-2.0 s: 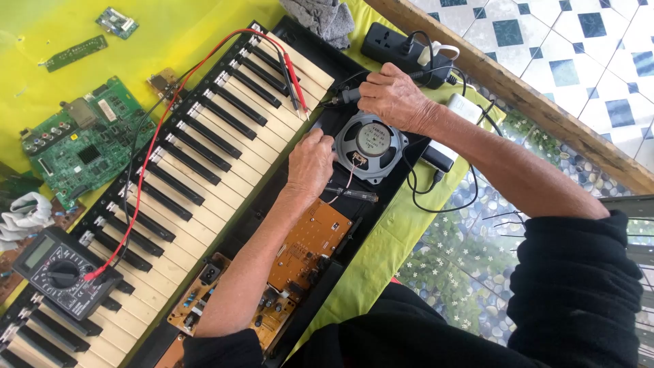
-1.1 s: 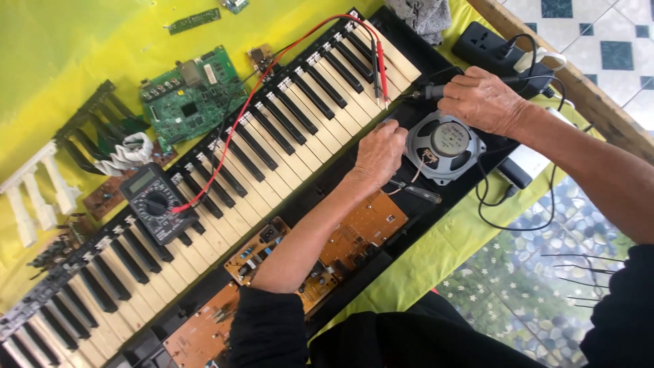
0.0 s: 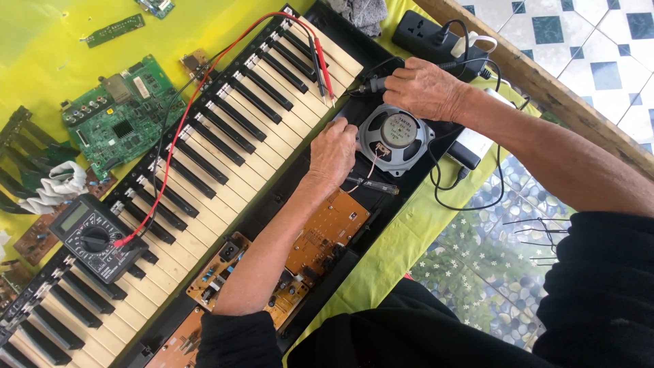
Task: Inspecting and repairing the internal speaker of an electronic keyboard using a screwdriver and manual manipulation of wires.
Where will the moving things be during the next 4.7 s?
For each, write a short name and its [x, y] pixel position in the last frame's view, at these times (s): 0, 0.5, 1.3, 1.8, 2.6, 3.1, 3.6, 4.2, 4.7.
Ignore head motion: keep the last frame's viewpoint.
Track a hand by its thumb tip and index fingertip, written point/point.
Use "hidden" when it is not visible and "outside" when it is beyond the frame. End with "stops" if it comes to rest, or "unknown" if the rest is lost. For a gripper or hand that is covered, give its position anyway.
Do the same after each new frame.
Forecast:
left hand: [361, 146]/[350, 138] [361, 148]/[349, 138] [361, 149]/[348, 139] [358, 150]/[351, 141] [361, 149]/[349, 137] [360, 147]/[350, 137] [357, 148]/[355, 140] [350, 139]/[352, 141] [350, 138]/[353, 140]

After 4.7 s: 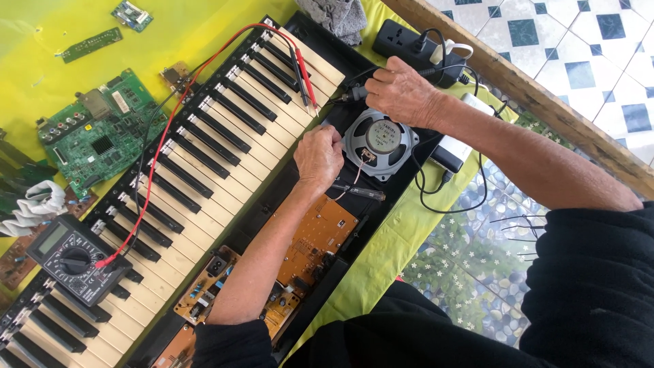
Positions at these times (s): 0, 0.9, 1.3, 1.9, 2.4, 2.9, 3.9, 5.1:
right hand: [375, 91]/[388, 104] [373, 96]/[379, 100] [384, 109]/[374, 108] [374, 98]/[382, 100] [381, 93]/[382, 100] [359, 121]/[362, 128] [419, 187]/[423, 186] [360, 144]/[362, 143]

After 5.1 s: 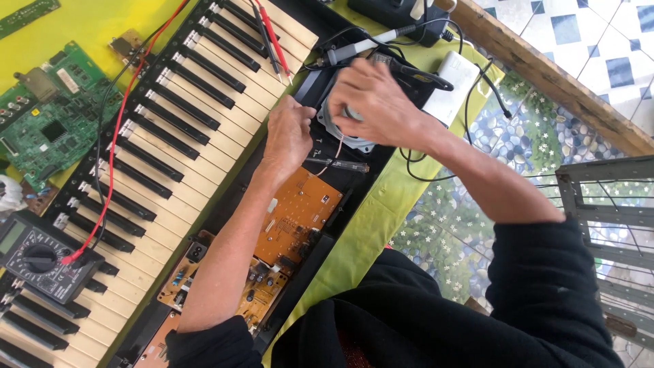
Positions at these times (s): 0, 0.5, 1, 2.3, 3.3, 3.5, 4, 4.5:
left hand: [307, 127]/[312, 126] [303, 130]/[317, 126] [298, 131]/[313, 123] [290, 136]/[307, 131] [279, 143]/[293, 132] [286, 126]/[292, 135] [289, 143]/[300, 129] [324, 121]/[318, 115]
right hand: [339, 115]/[342, 114] [317, 111]/[326, 113] [320, 116]/[323, 118] [320, 110]/[330, 118] [321, 101]/[332, 116] [320, 104]/[332, 115] [317, 116]/[331, 99] [355, 156]/[366, 161]

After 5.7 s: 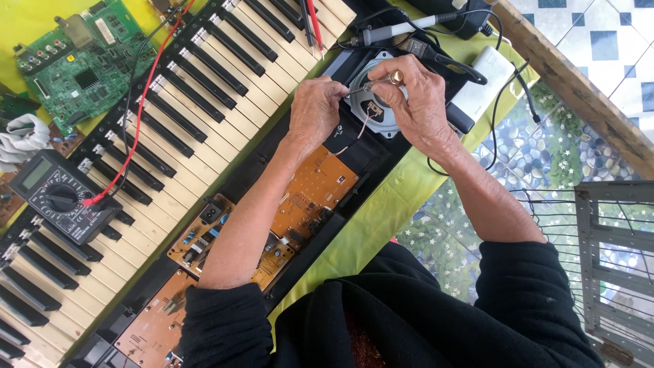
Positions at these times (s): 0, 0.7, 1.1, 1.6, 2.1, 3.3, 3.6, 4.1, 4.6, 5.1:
screwdriver with clear handle and brass cap: [378, 83] [359, 79] [369, 59] [358, 62] [361, 66] [365, 60] [365, 63] [372, 61] [368, 60] [358, 73]
left hand: [331, 95]/[348, 98] [366, 91]/[351, 92] [375, 82]/[362, 76] [368, 82]/[362, 79] [368, 79]/[366, 82] [363, 78]/[364, 74] [369, 78]/[372, 76] [371, 74]/[372, 75] [373, 82]/[369, 75] [348, 106]/[341, 90]
right hand: [375, 80]/[377, 75] [362, 45]/[381, 47] [358, 59]/[365, 54] [353, 63]/[351, 52] [356, 73]/[351, 59] [362, 67]/[367, 49] [358, 65]/[349, 42] [360, 58]/[367, 42] [362, 66]/[366, 50] [335, 76]/[351, 69]

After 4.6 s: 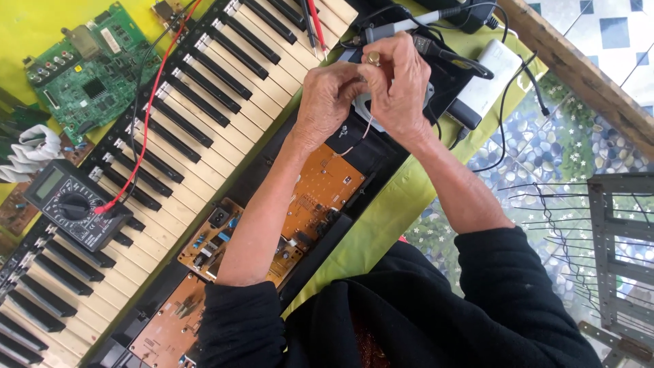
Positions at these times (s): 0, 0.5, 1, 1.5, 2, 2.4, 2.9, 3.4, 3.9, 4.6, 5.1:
screwdriver with clear handle and brass cap: [371, 62] [362, 76] [408, 68] [415, 124] [438, 127] [430, 125] [431, 123] [453, 123] [432, 130] [448, 133] [442, 132]
left hand: [377, 84]/[373, 76] [352, 108]/[345, 92] [346, 119]/[337, 126] [389, 110]/[392, 113] [385, 116]/[391, 118] [388, 133]/[391, 136] [385, 134]/[388, 136] [389, 135]/[392, 132] [382, 139]/[384, 134] [397, 132]/[389, 132] [401, 133]/[390, 133]
right hand: [365, 69]/[369, 52] [338, 79]/[355, 72] [430, 57]/[416, 50] [390, 114]/[389, 106] [398, 127]/[401, 135] [398, 132]/[405, 136] [393, 131]/[403, 129] [396, 128]/[403, 131] [419, 127]/[411, 118] [434, 142]/[437, 135] [427, 134]/[432, 129]

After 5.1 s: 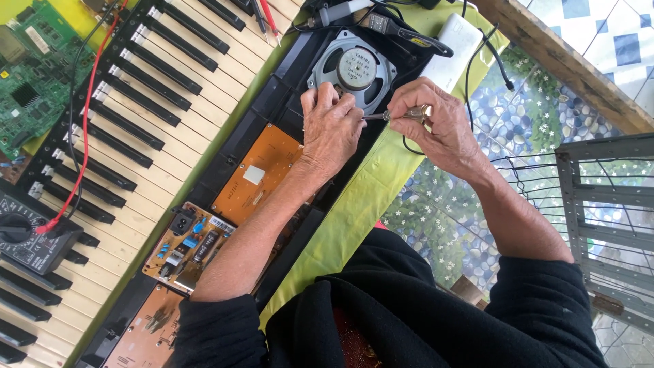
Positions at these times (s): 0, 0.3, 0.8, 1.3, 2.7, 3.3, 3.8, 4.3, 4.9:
screwdriver with clear handle and brass cap: [403, 114] [398, 110] [388, 92] [379, 106] [385, 101] [385, 98] [386, 102] [383, 116] [378, 92]
left hand: [366, 118]/[355, 119] [366, 118]/[357, 119] [355, 112]/[353, 121] [345, 119]/[355, 118] [384, 118]/[386, 108] [386, 120]/[385, 101] [317, 106]/[315, 104] [310, 124]/[307, 125] [346, 74]/[349, 83]
right hand: [387, 118]/[392, 112] [382, 111]/[395, 100] [373, 87]/[387, 73] [358, 98]/[379, 96] [382, 108]/[375, 85] [395, 102]/[390, 83] [386, 109]/[388, 91] [376, 125]/[388, 107] [351, 94]/[354, 75]

